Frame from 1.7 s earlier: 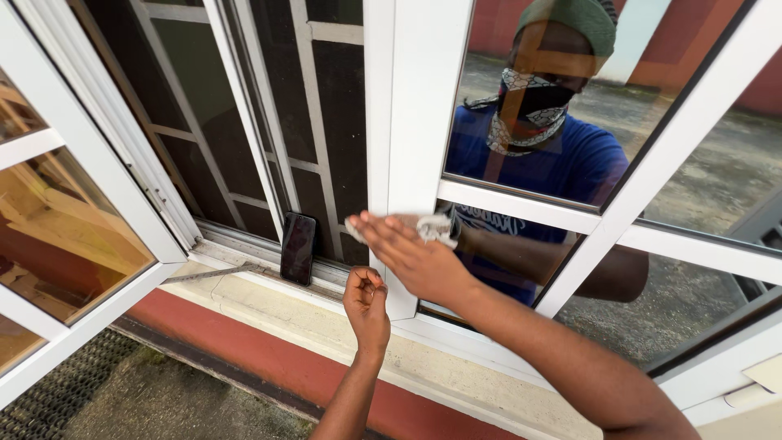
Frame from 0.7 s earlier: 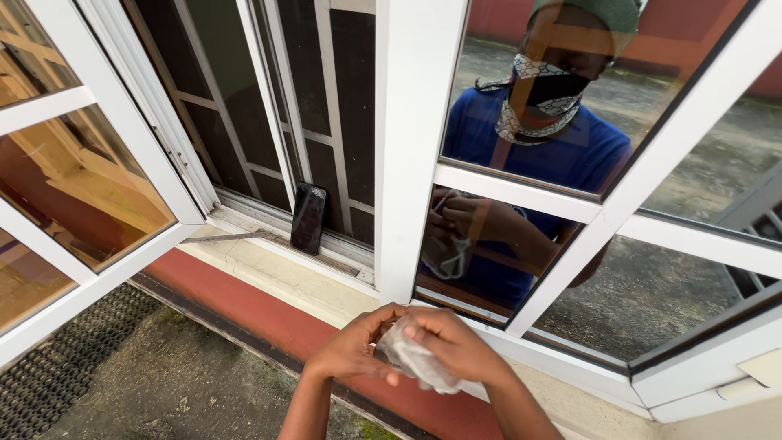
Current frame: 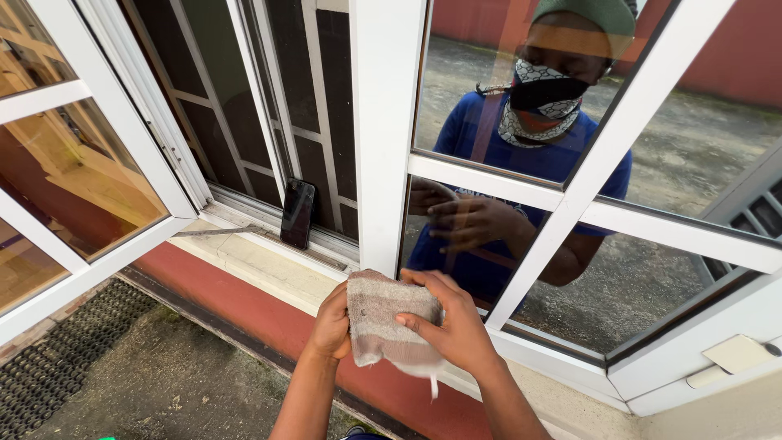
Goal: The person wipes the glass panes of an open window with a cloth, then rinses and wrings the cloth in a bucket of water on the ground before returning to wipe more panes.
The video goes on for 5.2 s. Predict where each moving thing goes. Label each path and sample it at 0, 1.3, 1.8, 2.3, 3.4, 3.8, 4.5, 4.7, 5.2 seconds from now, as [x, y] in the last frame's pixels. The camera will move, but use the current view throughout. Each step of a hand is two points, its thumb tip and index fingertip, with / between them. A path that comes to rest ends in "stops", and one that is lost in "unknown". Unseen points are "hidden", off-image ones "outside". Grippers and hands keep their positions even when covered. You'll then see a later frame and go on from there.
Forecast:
beige and pink cleaning cloth: [391, 323] [380, 203] [373, 179] [380, 140] [407, 152] [516, 119] [538, 74] [554, 109] [521, 5]
left hand: [360, 286]/[376, 278] [407, 236]/[390, 192] [402, 214]/[381, 167] [412, 179]/[397, 125] [432, 176]/[444, 136] [553, 188]/[575, 113] [594, 172]/[612, 77] [588, 177]/[621, 126] [578, 64]/outside
right hand: [398, 316]/[407, 271] [416, 219]/[428, 201] [410, 225]/[431, 203] [415, 234]/[428, 204] [431, 245]/[429, 219] [438, 255]/[433, 250] [460, 270]/[441, 257] [473, 271]/[455, 257] [468, 270]/[447, 259]

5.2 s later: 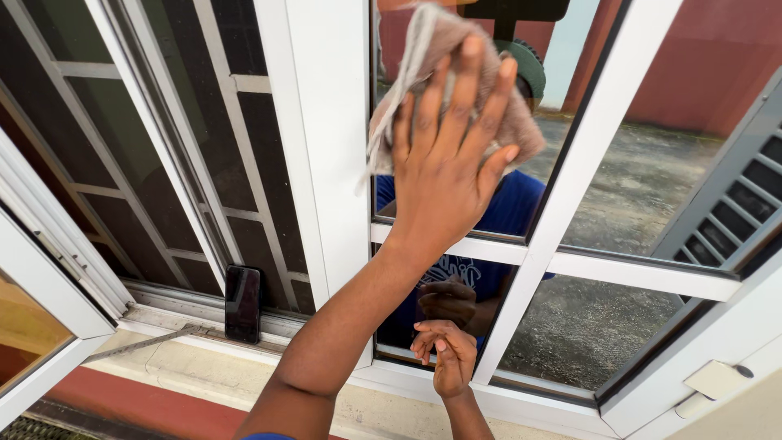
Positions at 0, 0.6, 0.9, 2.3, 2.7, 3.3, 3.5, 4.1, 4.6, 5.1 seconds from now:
beige and pink cleaning cloth: [452, 95] [470, 229] [414, 231] [475, 236] [415, 215] [475, 326] [477, 333] [609, 179] [537, 246] [450, 245]
left hand: [514, 142]/[511, 74] [486, 256]/[524, 235] [440, 262]/[456, 233] [501, 264]/[510, 237] [433, 239]/[435, 216] [476, 285]/[489, 282] [477, 305]/[502, 295] [390, 262]/[381, 251] [385, 261]/[374, 253] [374, 268]/[372, 262]
right hand: [443, 337]/[419, 327] [443, 337]/[424, 330] [443, 335]/[423, 331] [496, 360]/[472, 350] [468, 360]/[442, 353] [517, 361]/[514, 336] [465, 366]/[493, 329] [608, 200]/[587, 182] [485, 255]/[513, 235] [424, 256]/[444, 233]

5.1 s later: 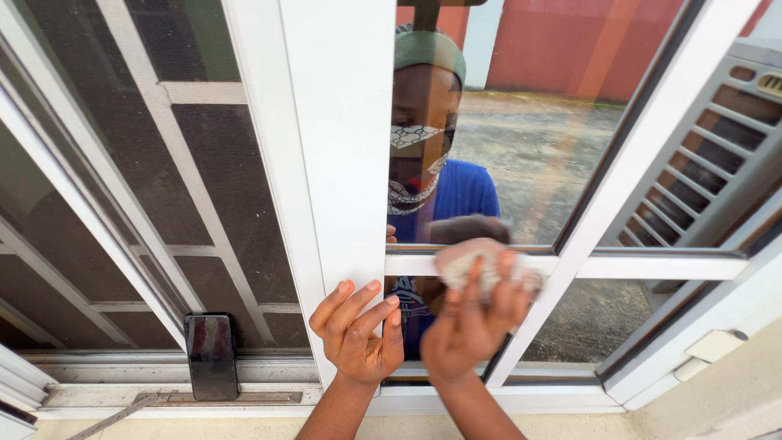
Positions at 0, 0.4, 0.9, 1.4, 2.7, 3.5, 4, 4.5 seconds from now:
beige and pink cleaning cloth: [486, 271] [444, 301] [465, 417] [498, 319] [428, 364] [491, 294] [485, 392] [635, 344]
left hand: [398, 310]/[395, 304] [400, 320]/[397, 296] [403, 302]/[409, 295] [399, 306]/[413, 308] [399, 306]/[413, 317] [397, 320]/[413, 321] [521, 375]/[521, 357] [550, 353]/[546, 334]
right hand: [458, 288]/[475, 258] [407, 320]/[403, 312] [476, 398]/[462, 388] [482, 330]/[491, 304] [420, 382]/[401, 365] [466, 312]/[489, 285] [484, 412]/[474, 401] [592, 350]/[645, 327]

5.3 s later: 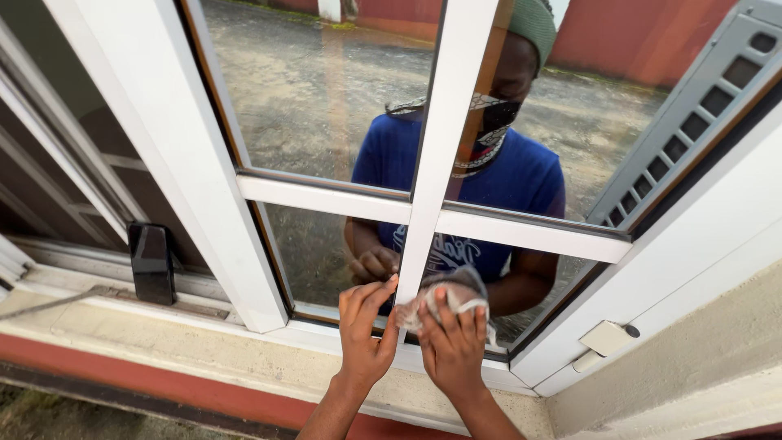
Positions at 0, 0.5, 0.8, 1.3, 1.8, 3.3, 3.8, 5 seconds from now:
beige and pink cleaning cloth: [447, 313] [525, 293] [466, 275] [468, 272] [463, 274] [451, 315] [499, 293] outside
left hand: [395, 307]/[393, 280] [406, 306]/[399, 283] [409, 307]/[402, 284] [408, 309]/[400, 283] [407, 308]/[400, 284] [404, 320]/[399, 286] [416, 363]/[391, 309] outside
right hand: [422, 329]/[423, 304] [483, 301]/[509, 275] [445, 284]/[459, 255] [450, 280]/[453, 250] [444, 283]/[446, 253] [435, 327]/[425, 305] [469, 306]/[484, 281] outside

